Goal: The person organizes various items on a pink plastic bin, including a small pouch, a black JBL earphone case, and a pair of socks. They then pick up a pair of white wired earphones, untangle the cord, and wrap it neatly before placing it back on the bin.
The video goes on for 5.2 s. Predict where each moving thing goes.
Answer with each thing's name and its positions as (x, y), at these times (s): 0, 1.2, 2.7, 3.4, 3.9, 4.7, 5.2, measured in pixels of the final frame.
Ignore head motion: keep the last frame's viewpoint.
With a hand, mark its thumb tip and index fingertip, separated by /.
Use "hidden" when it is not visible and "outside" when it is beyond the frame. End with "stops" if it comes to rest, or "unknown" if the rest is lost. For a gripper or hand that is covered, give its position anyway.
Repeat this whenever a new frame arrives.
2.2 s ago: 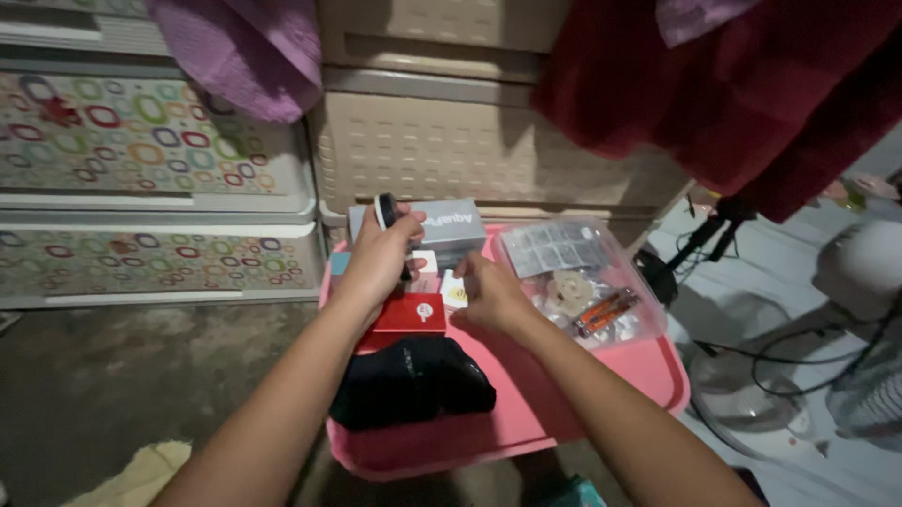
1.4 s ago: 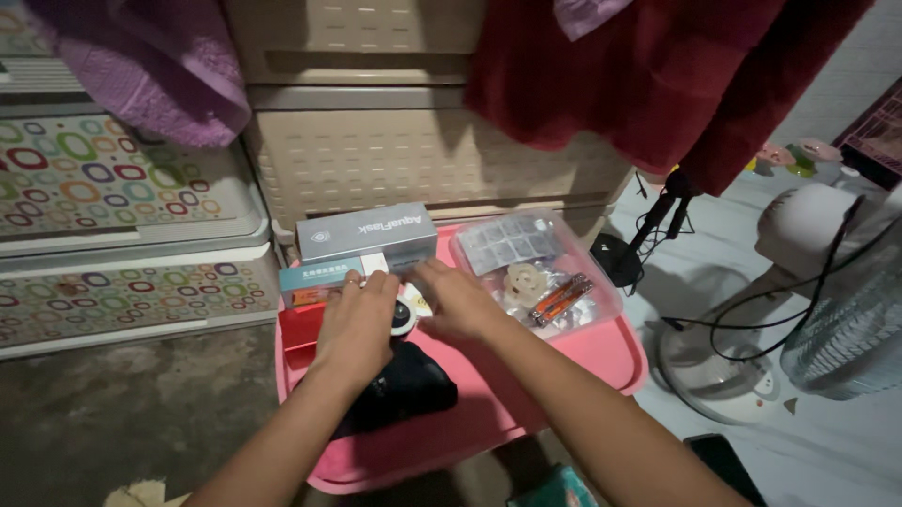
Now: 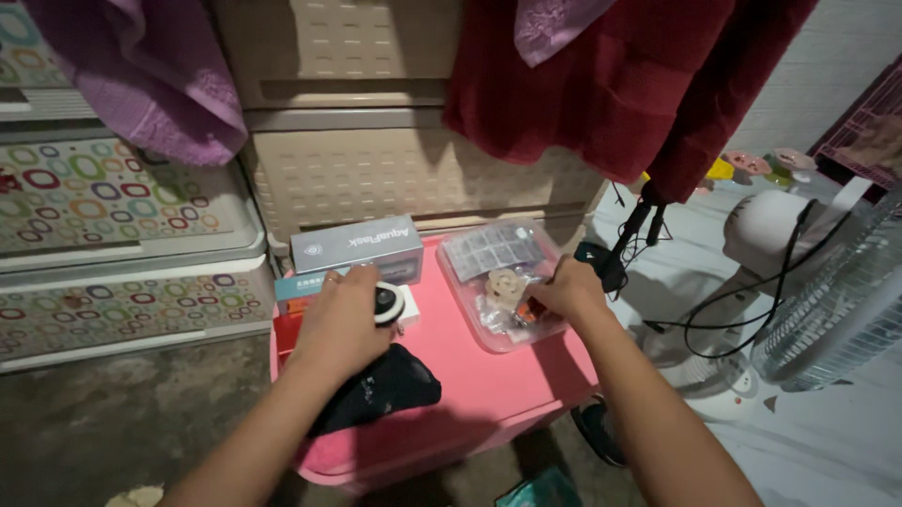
black heart-shaped compact case: (385, 303) (393, 308) (452, 365) (451, 387) (460, 396) (472, 393) (463, 397)
orange multi-tool: (531, 306) (425, 314) (436, 298) stops
black socks: (378, 389) (378, 389) (321, 402) (331, 397) stops
teal wet wipes pack: (538, 491) (538, 491) (538, 491) (538, 491) (538, 491) (538, 491) outside
left hand: (392, 330)/(377, 283) (414, 304)/(398, 284) (405, 394)/(411, 370) (418, 384)/(418, 365) (446, 437)/(427, 367) (469, 375)/(445, 325) (474, 349)/(467, 322)
right hand: (532, 292)/(556, 289) (421, 281)/(423, 278) (460, 356)/(461, 334) (455, 411)/(449, 361) (483, 297)/(475, 280) (634, 366)/(637, 362) outside/(570, 494)

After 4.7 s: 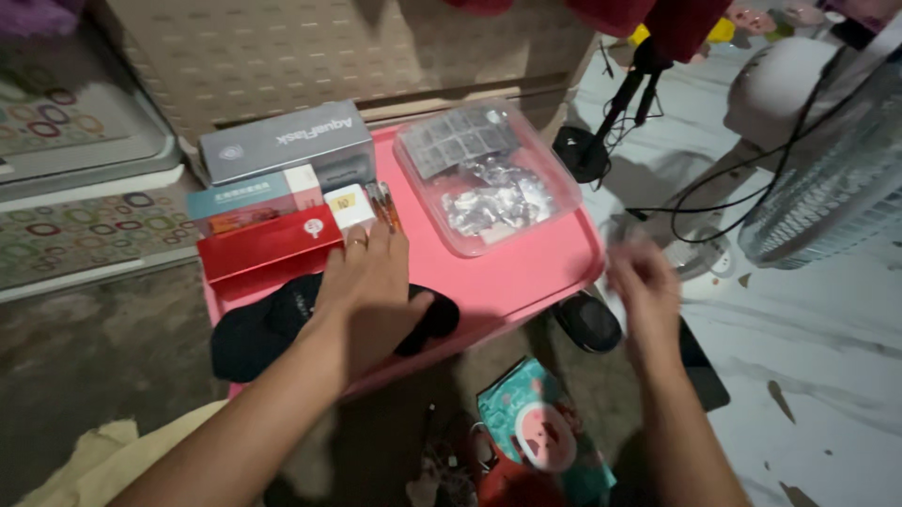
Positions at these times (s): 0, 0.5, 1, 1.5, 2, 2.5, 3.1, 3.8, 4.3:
black heart-shaped compact case: (430, 318) (413, 329) stops
teal wet wipes pack: (543, 430) (527, 417) (625, 407) (519, 159) (459, 133) stops
black JBL clip speaker: (588, 321) (588, 321) (588, 321) (588, 321) (588, 321) (580, 317) (711, 252) (488, 286) (496, 285)
clear plastic container of blister packs: (485, 176) (485, 176) (487, 172) (435, 180) (451, 205) (464, 210) stops
left hand: (427, 297)/(395, 242) (432, 267)/(422, 235) (441, 217)/(414, 199) (413, 214)/(424, 198) (396, 220)/(397, 230) (398, 221)/(393, 222) (423, 222)/(411, 214) (414, 281)/(426, 278) (420, 279)/(426, 270)
right hand: (612, 271)/(616, 266) (538, 431)/(543, 392) (638, 403)/(633, 350) (554, 163)/(547, 161) (539, 172)/(520, 181) (573, 350)/(600, 305) (739, 260)/(666, 233) (484, 266)/(484, 261) (499, 275)/(499, 254)

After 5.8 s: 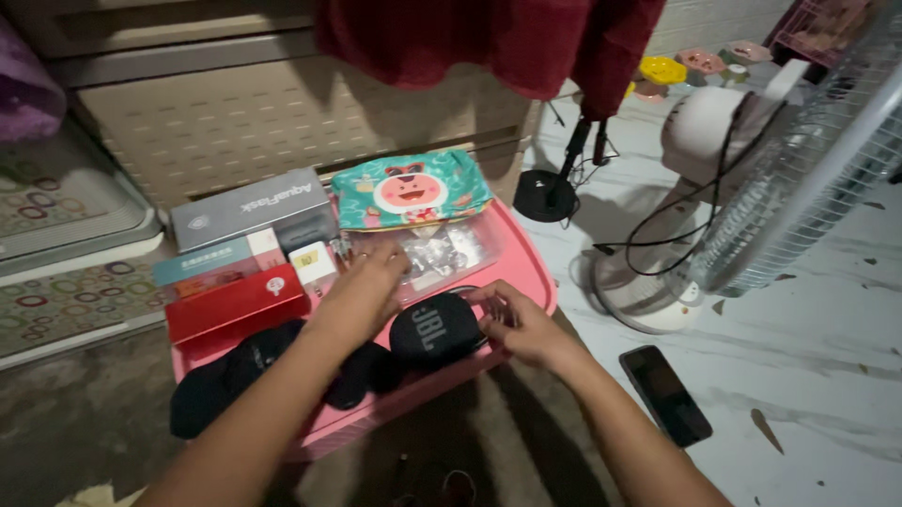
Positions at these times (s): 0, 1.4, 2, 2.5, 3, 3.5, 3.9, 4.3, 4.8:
small white box with yellow label: (313, 265) hidden hidden hidden (330, 304) (428, 266) stops
black JBL clip speaker: (438, 328) (412, 256) (306, 240) (303, 254) (312, 250) (310, 243) (416, 205) stops
pink plastic bin with lid: (381, 310) (381, 310) (381, 310) (381, 310) (381, 310) (381, 310) (381, 310) (389, 318) (408, 312)
left hand: (393, 302)/(406, 270) (348, 293)/(325, 263) (371, 316)/(359, 309) (407, 358)/(365, 321) (389, 315)/(355, 291) (256, 293)/(232, 243) (241, 295)/(227, 239) (198, 369)/(189, 381) (198, 351)/(197, 363)
right hand: (479, 326)/(472, 305) (462, 234)/(461, 210) (326, 195)/(310, 180) (309, 219)/(301, 209) (314, 232)/(309, 213) (325, 215)/(315, 200) (349, 213)/(340, 185) (541, 268)/(551, 250) (558, 278)/(565, 285)

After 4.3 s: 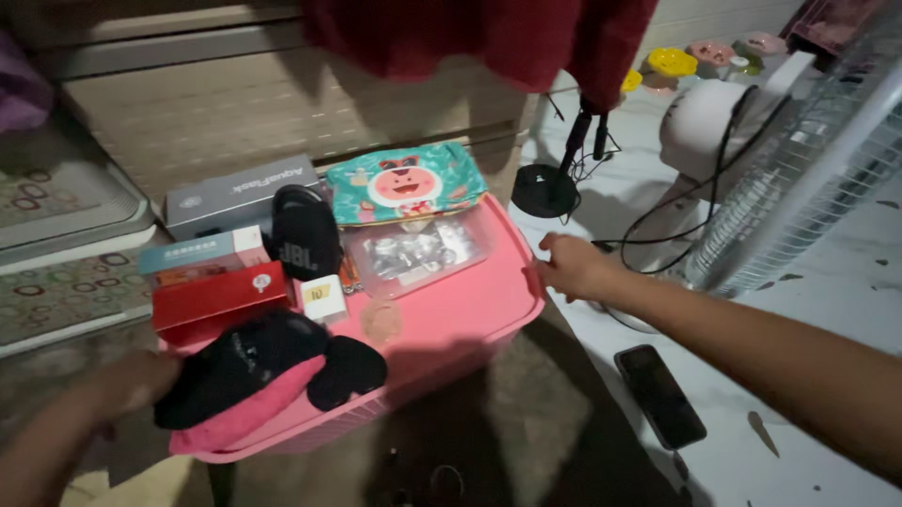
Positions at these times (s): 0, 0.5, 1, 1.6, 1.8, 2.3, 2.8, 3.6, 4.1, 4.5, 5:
pink plastic bin with lid: (369, 317) (394, 310) (464, 272) (460, 280) stops
black smartphone: (660, 396) (660, 396) (660, 396) (659, 387) (661, 396) (659, 402) (571, 296) (552, 290) (539, 291) (532, 291) (542, 289)
left hand: (186, 363)/(179, 374) (190, 345)/(190, 356) (283, 309)/(292, 308) (358, 493)/(362, 483) outside/(430, 486) (491, 374)/(502, 350) (452, 355)/(469, 332) (424, 500)/(424, 487) (395, 497)/(409, 457) (385, 489)/(395, 456) (384, 491)/(395, 455)
right hand: (530, 267)/(542, 249) (548, 278)/(555, 285) (608, 247)/(611, 245) (650, 423)/(673, 376) (652, 433)/(673, 368) (684, 433)/(635, 411) (612, 318)/(560, 280) (600, 309)/(535, 262) (583, 311)/(521, 265) (578, 313)/(532, 266) (589, 310)/(542, 265)

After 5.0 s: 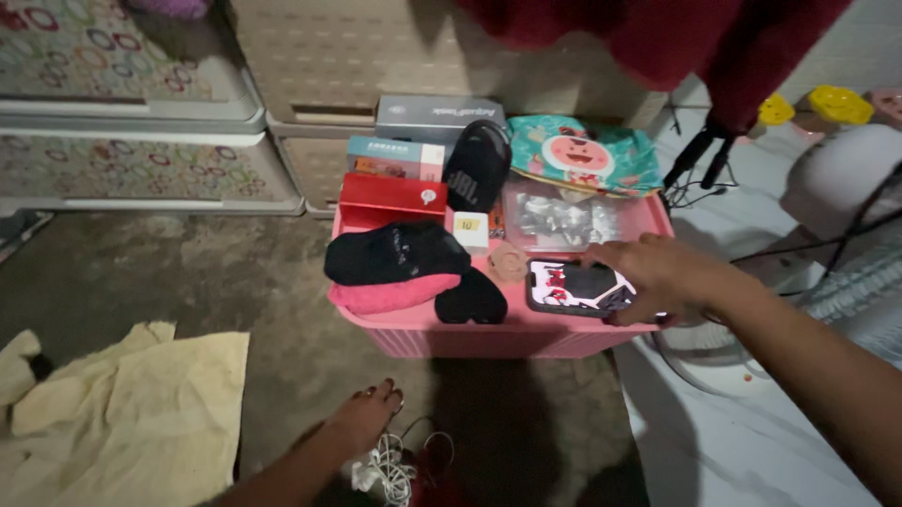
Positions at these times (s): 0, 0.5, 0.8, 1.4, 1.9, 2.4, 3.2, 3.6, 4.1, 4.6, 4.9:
black smartphone: (582, 287) (668, 382) (732, 457) (741, 477) stops
short black cable: hidden hidden hidden (426, 417) (565, 373) (512, 279) (445, 243) (502, 214) (463, 196) (459, 211) (498, 223)
left hand: (375, 428)/(394, 402) (383, 418)/(408, 408) (402, 413)/(410, 396) (419, 420)/(431, 401) (503, 243)/(530, 263) (494, 211)/(497, 199) (421, 138)/(428, 118) (502, 219)/(503, 216) (440, 157)/(462, 148) (433, 161)/(457, 158) (432, 192)/(415, 163)
right hand: (624, 326)/(590, 267) (702, 425)/(636, 337) (740, 472)/(735, 427) (717, 501)/(760, 470) (498, 333)/(481, 314) (499, 217)/(489, 230) (462, 284)/(441, 306) (521, 213)/(512, 228) (483, 200)/(484, 196) (466, 228)/(469, 211) (500, 237)/(498, 222)

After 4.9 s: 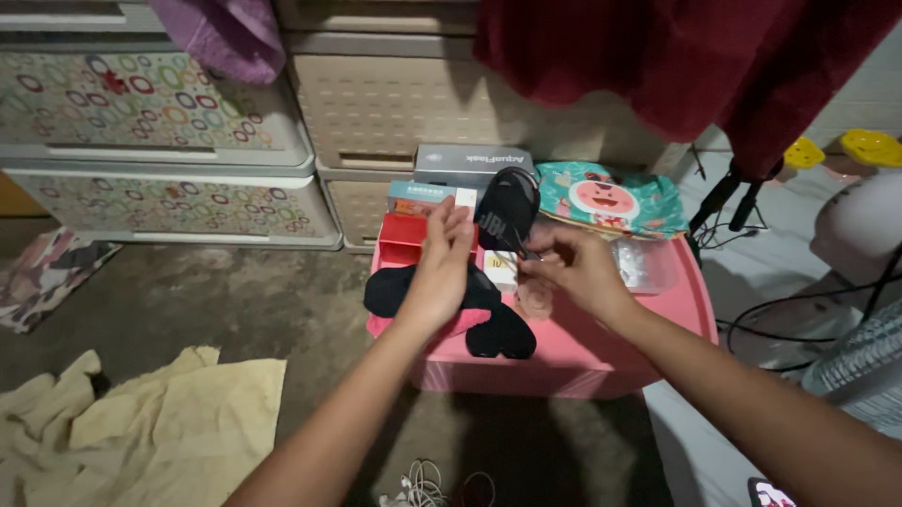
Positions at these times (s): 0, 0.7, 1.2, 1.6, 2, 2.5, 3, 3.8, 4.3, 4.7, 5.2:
short black cable: (527, 253) (573, 335) (558, 327) (551, 330) (565, 332) stops
white wired earphones: (423, 486) (423, 486) (423, 486) (408, 488) (418, 435) (518, 303) (537, 151) (534, 88) (564, 124) (554, 153) (493, 148)
left hand: (466, 224)/(451, 198) (423, 460)/(433, 446) (393, 448)/(409, 430) (413, 470)/(423, 454) (468, 444)/(463, 448) (492, 192)/(515, 202) (534, 156)/(522, 129) (388, 73)/(415, 79) (444, 95)/(470, 86) (558, 181)/(546, 149) (510, 133)/(521, 151)
right hand: (529, 266)/(527, 252) (606, 338)/(582, 331) (590, 345)/(561, 323) (554, 317)/(536, 305) (518, 375)/(493, 366) (522, 276)/(504, 275) (557, 93)/(532, 128) (655, 92)/(646, 108) (679, 66)/(661, 77) (648, 59)/(612, 50) (561, 158)/(554, 119)

